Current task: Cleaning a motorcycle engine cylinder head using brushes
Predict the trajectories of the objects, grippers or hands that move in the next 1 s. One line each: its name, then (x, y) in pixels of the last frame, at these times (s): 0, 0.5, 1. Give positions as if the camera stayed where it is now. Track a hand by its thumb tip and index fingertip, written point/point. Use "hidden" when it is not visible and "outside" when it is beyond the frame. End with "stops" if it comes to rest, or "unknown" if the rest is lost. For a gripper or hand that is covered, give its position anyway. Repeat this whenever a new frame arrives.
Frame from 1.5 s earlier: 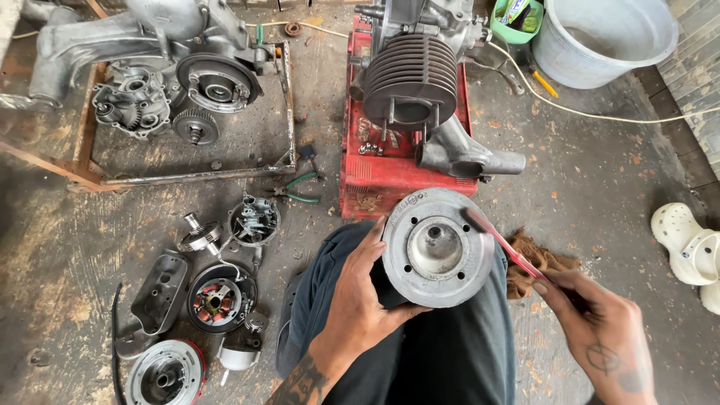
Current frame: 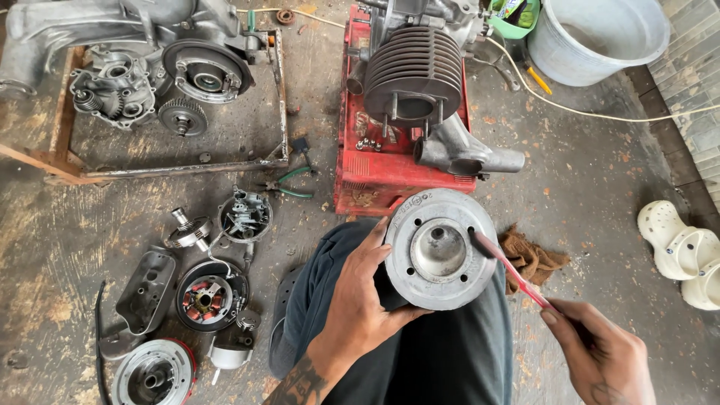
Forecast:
red toothbrush: (520, 279) (464, 231) (487, 325)
right hand: (549, 321)/(550, 308) (491, 273)/(499, 262) (525, 353)/(519, 330)

